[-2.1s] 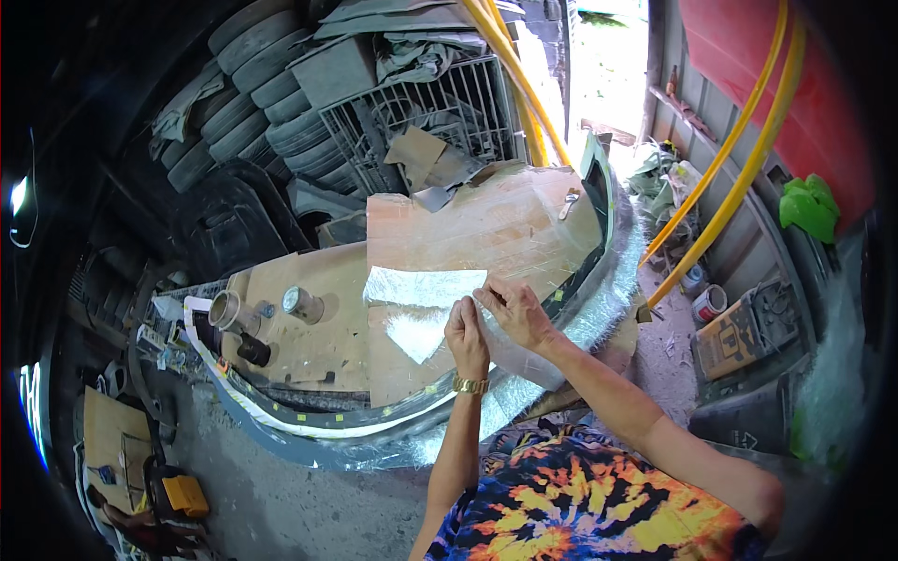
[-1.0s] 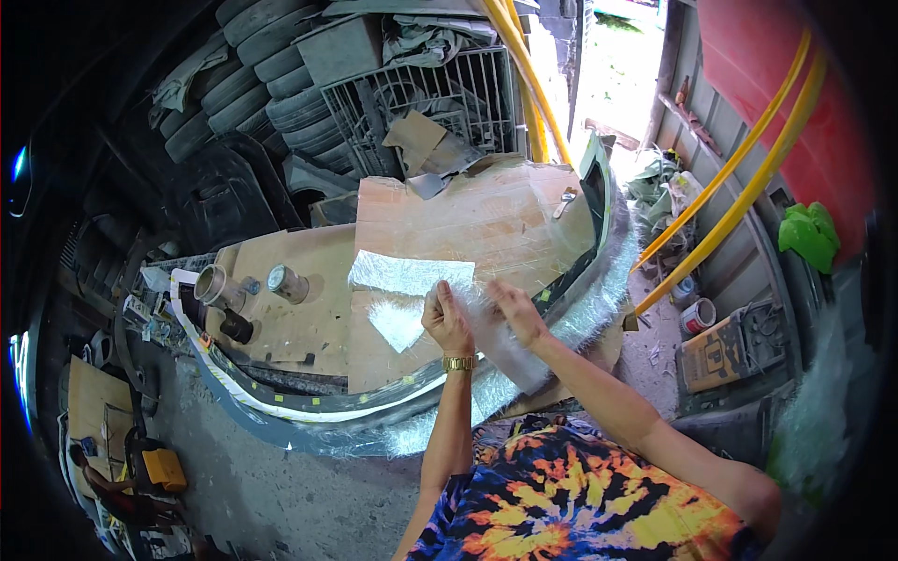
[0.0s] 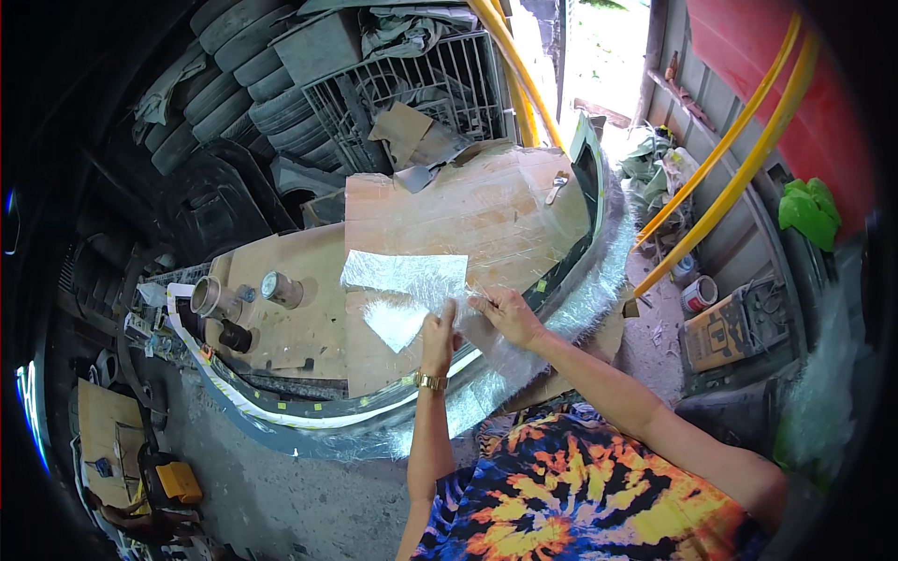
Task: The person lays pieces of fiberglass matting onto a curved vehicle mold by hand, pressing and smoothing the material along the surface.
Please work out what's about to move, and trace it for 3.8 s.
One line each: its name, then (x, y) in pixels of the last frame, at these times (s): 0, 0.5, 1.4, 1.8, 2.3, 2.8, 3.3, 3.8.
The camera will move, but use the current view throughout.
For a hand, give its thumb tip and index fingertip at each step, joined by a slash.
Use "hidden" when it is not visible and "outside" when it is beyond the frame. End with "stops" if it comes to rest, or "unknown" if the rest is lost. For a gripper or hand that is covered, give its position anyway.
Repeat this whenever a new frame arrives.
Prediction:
long frayed fiberglass mat strip: (480, 330) (482, 331) (503, 338) (494, 340) (496, 343) (496, 345) (498, 343) (502, 341)
left hand: (440, 296)/(447, 324) (457, 313)/(469, 339) (508, 343)/(505, 356) (496, 338)/(498, 359) (495, 348)/(499, 363) (497, 341)/(497, 348) (487, 331)/(494, 357) (483, 330)/(489, 353)
right hand: (471, 300)/(481, 305) (490, 292)/(492, 309) (506, 303)/(515, 312) (504, 327)/(515, 340) (524, 312)/(525, 334) (498, 328)/(505, 334) (500, 329)/(510, 336) (516, 309)/(526, 329)

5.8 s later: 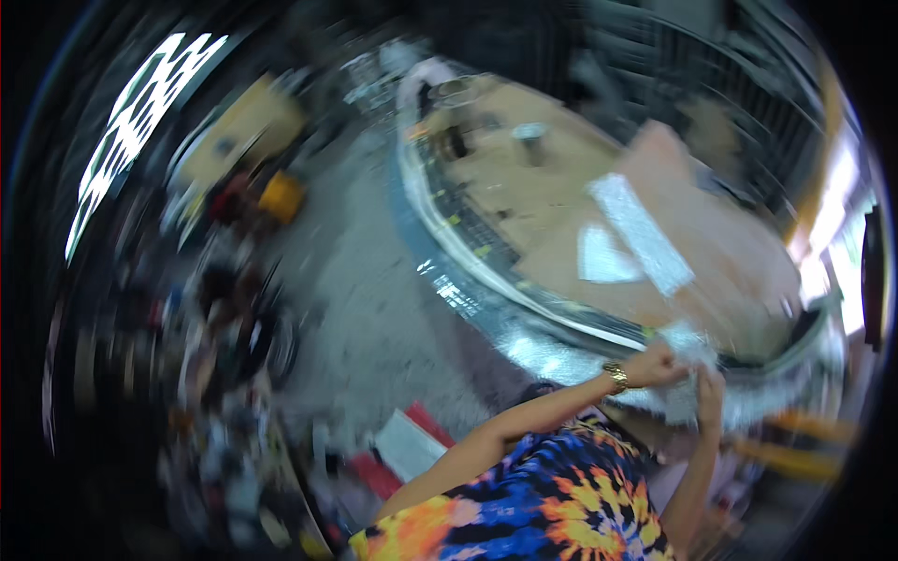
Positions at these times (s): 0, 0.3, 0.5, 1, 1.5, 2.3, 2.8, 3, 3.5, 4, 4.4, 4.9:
long frayed fiberglass mat strip: (685, 362) (680, 367) (681, 360) (666, 354) (666, 356) (675, 357) (675, 360) (675, 361) (666, 361) (663, 364) (655, 364) (668, 368)
small tuft of loose fiberglass strands: hidden hidden hidden hidden hidden hidden hidden hidden hidden (709, 346) (688, 375) (706, 386)
left hand: (673, 368)/(661, 369) (680, 366)/(676, 359) (678, 358)/(674, 344) (671, 351)/(646, 373) (672, 356)/(650, 370) (677, 360)/(650, 369) (670, 354)/(645, 360) (671, 360)/(647, 364) (671, 358)/(647, 365) (639, 351)/(638, 358) (656, 361)/(643, 379) (668, 368)/(664, 374)
right hand: (699, 364)/(689, 367) (694, 340)/(690, 345) (706, 324)/(705, 316) (690, 343)/(685, 335) (689, 350)/(690, 343) (706, 334)/(703, 332) (694, 340)/(689, 333) (689, 345)/(683, 337) (688, 339)/(687, 326) (718, 341)/(702, 342) (681, 375)/(670, 378) (700, 382)/(690, 385)

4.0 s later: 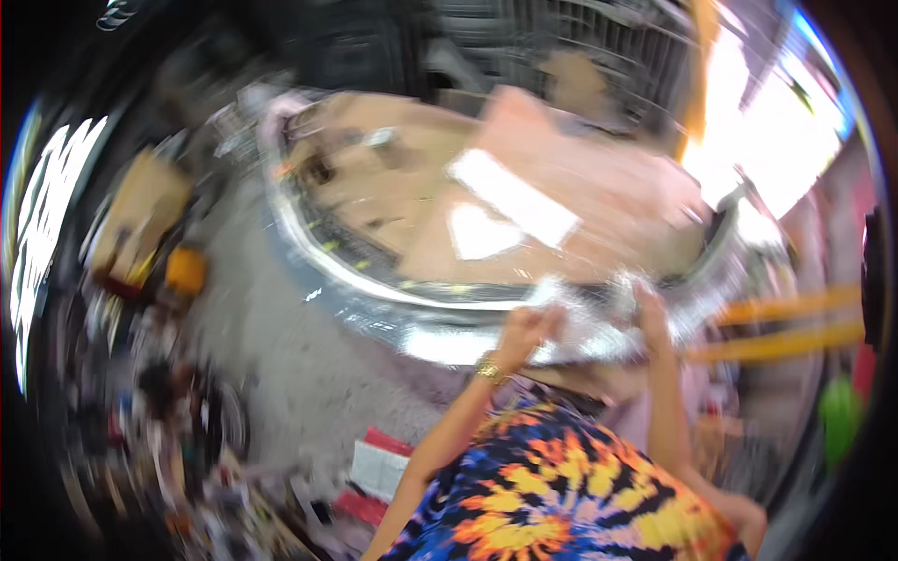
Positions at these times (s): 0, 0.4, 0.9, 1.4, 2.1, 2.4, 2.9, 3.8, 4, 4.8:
long frayed fiberglass mat strip: (582, 320) (569, 323) (584, 322) (569, 322) (543, 313) (536, 316) (577, 333) (594, 325) (590, 323) (570, 313)
small tuft of loose fiberglass strands: (627, 290) (604, 324) (629, 329) (614, 380) (612, 372) stops
left hand: (550, 315)/(553, 322) (570, 320)/(564, 340) (586, 323)/(585, 329) (553, 345)/(557, 334) (498, 282)/(509, 282) (480, 307)/(488, 293) (572, 334)/(571, 329) (571, 321)/(569, 319) (564, 316)/(562, 314) (544, 303)/(537, 305)
right hand: (635, 283)/(621, 289) (599, 326)/(591, 332) (624, 327)/(616, 333) (623, 365)/(627, 356) (588, 332)/(575, 321) (598, 333)/(602, 326) (599, 346)/(602, 339) (624, 329)/(625, 320) (628, 313)/(628, 307) (615, 298)/(621, 298)

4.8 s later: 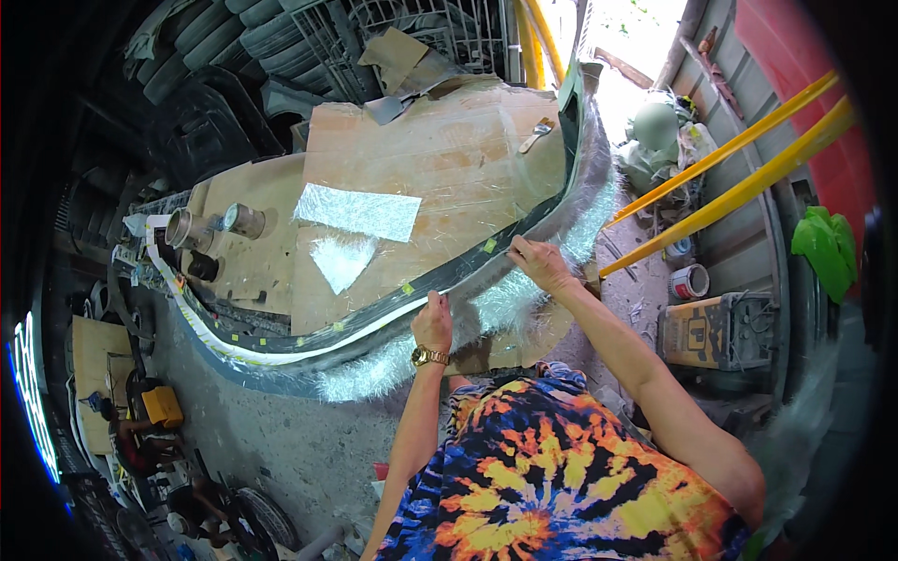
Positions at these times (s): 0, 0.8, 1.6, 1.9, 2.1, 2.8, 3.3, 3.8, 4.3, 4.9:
long frayed fiberglass mat strip: (474, 292) (476, 292) (457, 314) (457, 314) (457, 314) (457, 314) (437, 331) (411, 340) stops
small tuft of loose fiberglass strands: (533, 325) (533, 325) (521, 325) (527, 328) (521, 324) (517, 334) (514, 331) (526, 336) stops
left hand: (445, 296)/(440, 301) (465, 285)/(451, 271) (501, 316)/(490, 299) (517, 318)/(512, 299) (509, 318)/(505, 308) (492, 339)/(486, 334) (394, 370)/(383, 360) (383, 358)/(381, 354) (368, 342)/(364, 345) (369, 336)/(360, 339)
right hand: (511, 253)/(518, 249) (491, 272)/(486, 253) (532, 328)/(541, 313) (530, 335)/(536, 322) (527, 334)/(530, 326) (531, 342)/(533, 330) (511, 340)/(506, 319) (447, 332)/(445, 322) (455, 300)/(459, 296) (456, 292)/(462, 292)

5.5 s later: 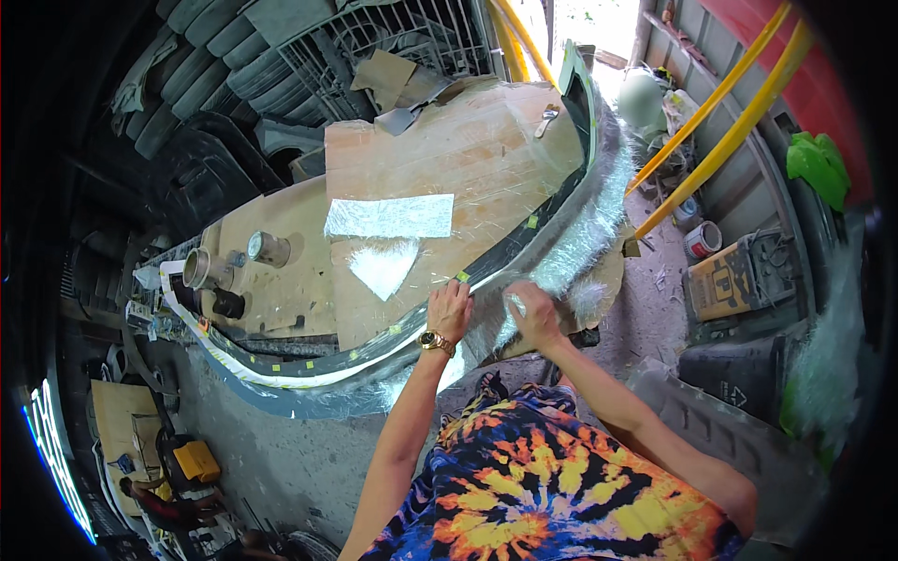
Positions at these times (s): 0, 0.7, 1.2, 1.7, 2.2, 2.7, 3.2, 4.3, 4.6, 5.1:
long frayed fiberglass mat strip: (480, 317) (466, 322) (481, 321) (478, 326) (477, 325) (470, 331) stops
small tuft of loose fiberglass strands: (586, 297) (586, 297) (586, 297) (586, 297) (586, 297) (586, 297) (586, 297) (527, 342) (502, 348) (513, 332)
left hand: (471, 299)/(466, 291) (430, 335)/(419, 321) (452, 322)/(443, 308) (459, 308)/(455, 295) (435, 327)/(428, 304) (425, 337)/(420, 312) (434, 373)/(425, 359) (511, 331)/(527, 316) (478, 324)/(502, 317) (497, 318)/(513, 308)
right hand: (510, 301)/(509, 294) (508, 292)/(501, 279) (512, 300)/(504, 281) (484, 322)/(473, 309) (508, 302)/(498, 286) (512, 301)/(501, 287) (611, 273)/(618, 257) (527, 341)/(523, 333) (512, 343)/(511, 344) (511, 339)/(501, 330)

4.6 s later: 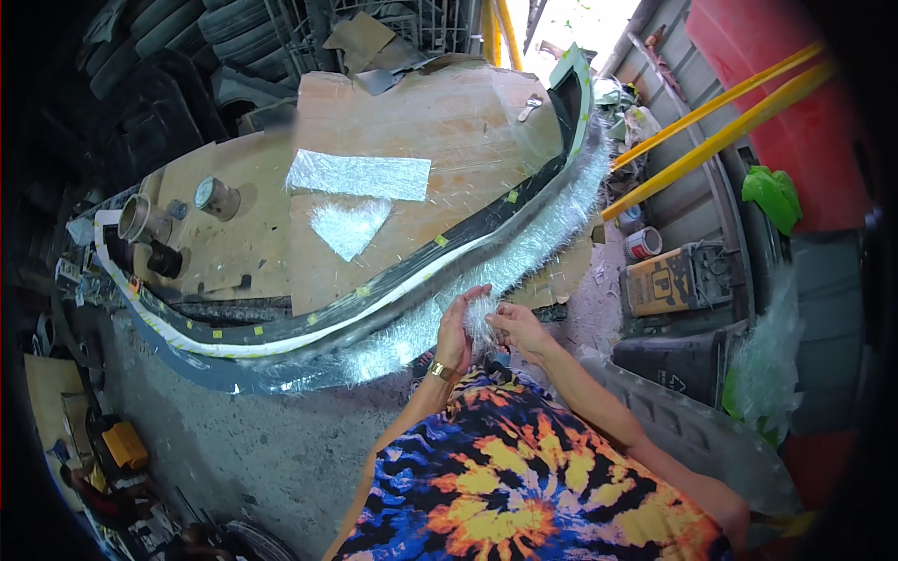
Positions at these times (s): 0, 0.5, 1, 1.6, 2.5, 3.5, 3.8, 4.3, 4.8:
small tuft of loose fiberglass strands: (481, 320) (492, 304) (471, 326) (386, 353) (387, 358) (355, 368) (366, 364) (320, 370) (352, 371)
left hand: (458, 294)/(481, 289) (477, 289)/(490, 281) (452, 315)/(460, 308) (355, 344)/(372, 338) (365, 341)/(383, 337) (334, 353)/(358, 347) (347, 348)/(365, 336) (299, 357)/(319, 342) (333, 353)/(355, 345)
right hand: (489, 316)/(487, 317) (489, 311)/(479, 302) (475, 320)/(475, 321) (472, 314)/(476, 320) (445, 294)/(437, 301) (433, 309)/(441, 302) (414, 315)/(413, 321) (407, 357)/(414, 358) (403, 322)/(407, 328)

